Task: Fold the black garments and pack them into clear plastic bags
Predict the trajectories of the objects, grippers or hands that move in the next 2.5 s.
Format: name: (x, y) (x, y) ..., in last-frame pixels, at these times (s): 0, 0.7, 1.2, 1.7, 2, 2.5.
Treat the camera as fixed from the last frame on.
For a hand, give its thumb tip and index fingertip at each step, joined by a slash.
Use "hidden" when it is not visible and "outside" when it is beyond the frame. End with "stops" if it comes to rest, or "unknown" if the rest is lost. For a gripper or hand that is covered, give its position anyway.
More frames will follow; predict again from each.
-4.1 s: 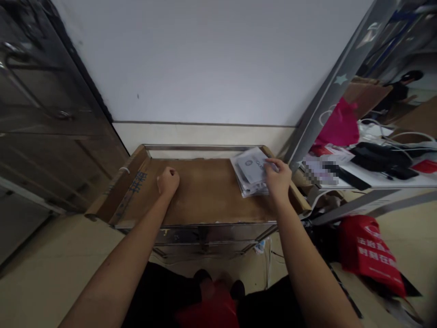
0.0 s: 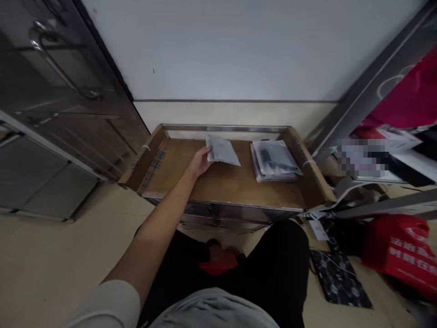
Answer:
small frosted plastic bag: (222, 151) (219, 149) (214, 146) (213, 145) (213, 145) (220, 147)
left hand: (213, 148)/(211, 149) (210, 147)/(209, 147) (208, 147)/(206, 147) (212, 146)/(206, 153) (211, 147)/(206, 152) (223, 159)/(217, 155)

